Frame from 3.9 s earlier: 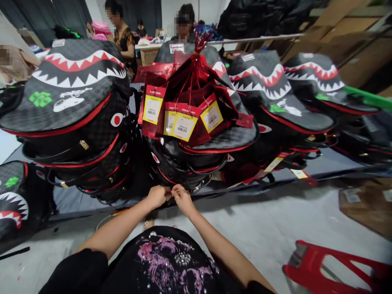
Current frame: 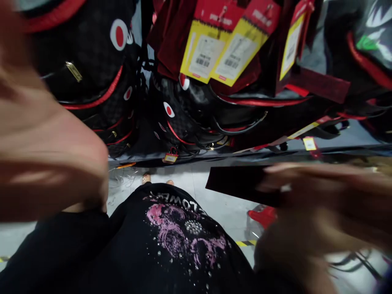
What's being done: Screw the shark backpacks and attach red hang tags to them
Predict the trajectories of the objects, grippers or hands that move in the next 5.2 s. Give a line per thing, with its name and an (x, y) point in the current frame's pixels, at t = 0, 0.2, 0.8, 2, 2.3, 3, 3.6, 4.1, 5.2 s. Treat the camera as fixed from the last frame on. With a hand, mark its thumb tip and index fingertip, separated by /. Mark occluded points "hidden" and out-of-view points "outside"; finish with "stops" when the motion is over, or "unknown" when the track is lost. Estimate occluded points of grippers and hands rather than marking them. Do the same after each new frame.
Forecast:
red and yellow hang tag: hidden (182, 180) hidden (160, 150) (161, 148) (179, 147) (179, 149) (172, 149) (177, 147)

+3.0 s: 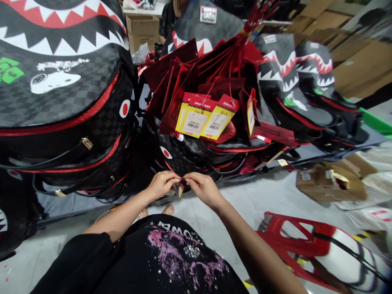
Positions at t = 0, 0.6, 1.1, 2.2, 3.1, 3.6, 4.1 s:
red and yellow hang tag: (181, 189) (181, 189) (173, 189) (178, 187) (174, 189) (177, 187) (179, 188)
right hand: (187, 179)/(181, 180) (186, 183)/(184, 185) (181, 183)/(180, 186) (186, 178)/(184, 182) (188, 178)/(187, 181) (190, 178)/(189, 182) (193, 178)/(192, 182)

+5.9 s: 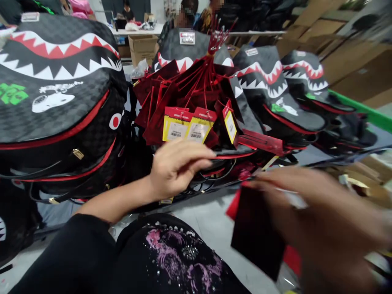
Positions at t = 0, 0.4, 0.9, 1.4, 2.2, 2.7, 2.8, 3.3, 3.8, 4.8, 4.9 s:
red and yellow hang tag: hidden (167, 200) (174, 176) (181, 178) (170, 187) (177, 185) stops
left hand: (210, 163)/(220, 155) (166, 184)/(171, 184) (159, 170)/(166, 167) (172, 169)/(177, 170) (170, 174)/(169, 172) (178, 177)/(181, 176) (179, 175)/(181, 176) (180, 179)/(184, 180) (178, 179)/(181, 182) (178, 177)/(181, 180) (179, 178)/(183, 179)

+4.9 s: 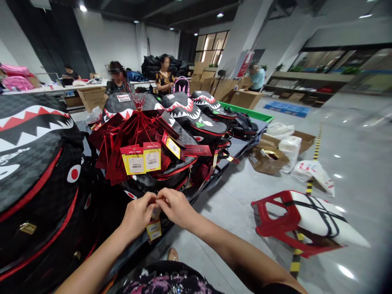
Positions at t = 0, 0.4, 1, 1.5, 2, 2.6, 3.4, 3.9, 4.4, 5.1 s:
red and yellow hang tag: (156, 212) (157, 211) (163, 206) (162, 208) (164, 208) (164, 210) (153, 225) stops
left hand: (152, 203)/(156, 203) (153, 204)/(157, 208) (156, 200)/(158, 204) (158, 200)/(161, 202) (158, 200)/(162, 200) (158, 199)/(162, 200) (138, 108)/(130, 100) (144, 118)/(138, 120) (72, 281)/(86, 264) outside
right hand: (159, 200)/(159, 202) (160, 199)/(161, 202) (161, 196)/(162, 199) (162, 195)/(163, 196) (162, 194)/(163, 195) (163, 193)/(164, 193) (145, 123)/(148, 126) unknown

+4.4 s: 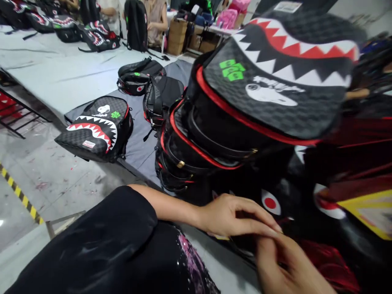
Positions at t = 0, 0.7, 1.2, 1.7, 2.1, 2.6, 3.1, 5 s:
red and yellow hang tag: hidden hidden (153, 173) (140, 168) (151, 168) (146, 169) (146, 173) (148, 176)
left hand: (277, 235)/(280, 234) (143, 162)/(146, 164) (152, 168)/(153, 170) (148, 164)/(151, 162) (151, 168)/(152, 169) (154, 167)/(156, 170) (152, 167)/(153, 170) (155, 173)/(156, 173)

